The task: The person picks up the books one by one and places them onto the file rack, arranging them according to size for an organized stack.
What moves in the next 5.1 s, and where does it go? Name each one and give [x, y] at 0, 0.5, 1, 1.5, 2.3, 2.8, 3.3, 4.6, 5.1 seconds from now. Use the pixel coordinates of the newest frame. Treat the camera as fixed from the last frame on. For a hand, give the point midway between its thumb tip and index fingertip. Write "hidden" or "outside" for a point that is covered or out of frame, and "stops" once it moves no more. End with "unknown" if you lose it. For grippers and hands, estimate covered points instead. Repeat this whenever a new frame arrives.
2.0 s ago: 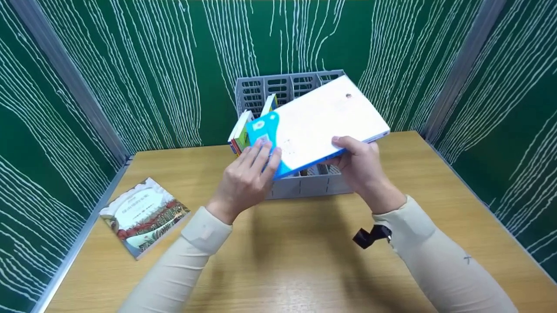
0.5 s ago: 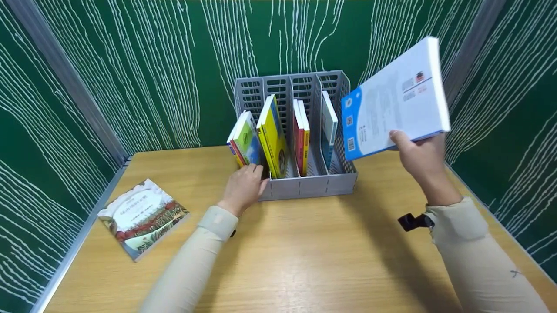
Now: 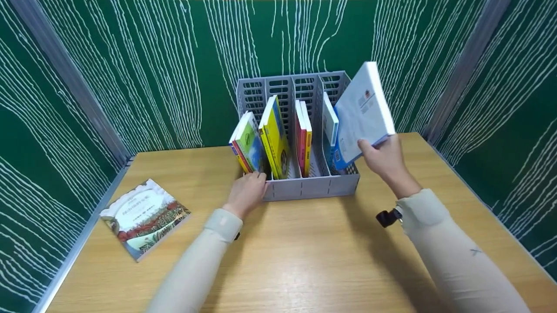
white and blue book: [362, 117] [343, 123] [338, 130] [335, 132] [349, 130] stops
white book with floral illustrated cover: [144, 218] [144, 218] [144, 218] [144, 218] [144, 218] [144, 218] [146, 217] [170, 201] [177, 186]
left hand: [277, 180] [276, 182] [276, 182] [276, 182] [227, 172] [168, 198] [147, 224] [162, 207] [171, 189]
right hand: [376, 126] [356, 130] [347, 139] [344, 139] [349, 157] [343, 172] [340, 177] stops

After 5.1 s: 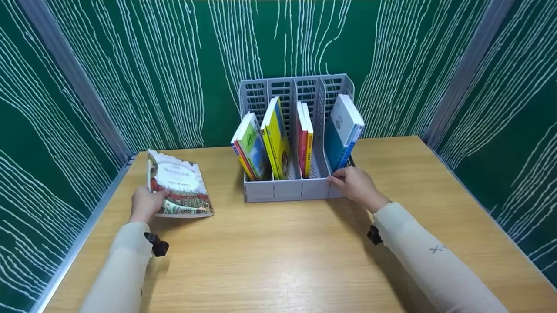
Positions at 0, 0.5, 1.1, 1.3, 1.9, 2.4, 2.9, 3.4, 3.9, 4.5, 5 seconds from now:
white book with floral illustrated cover: [178, 185] [187, 166] [198, 141] [204, 134] [247, 119] [276, 124] [294, 137] [307, 127] [348, 105] [360, 108] [349, 124]
left hand: [172, 189] [187, 171] [203, 157] [208, 153] [235, 148] [264, 154] [283, 164] [290, 157] [276, 153] [281, 172] [280, 182]
right hand: [340, 179] [340, 178] [339, 154] [336, 149] [322, 145] [314, 144] [323, 137] [342, 130] [380, 117] [377, 127] [364, 138]

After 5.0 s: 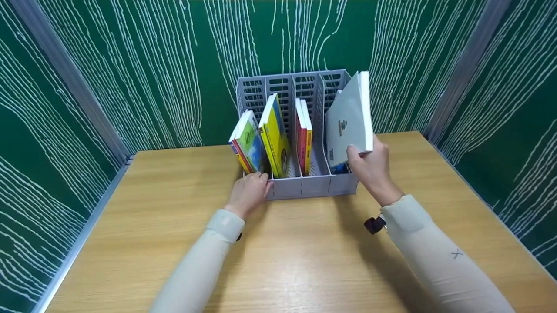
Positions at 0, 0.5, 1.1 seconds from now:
white book with floral illustrated cover: [348, 122] [337, 125] hidden
right hand: [364, 135] [351, 137] unknown

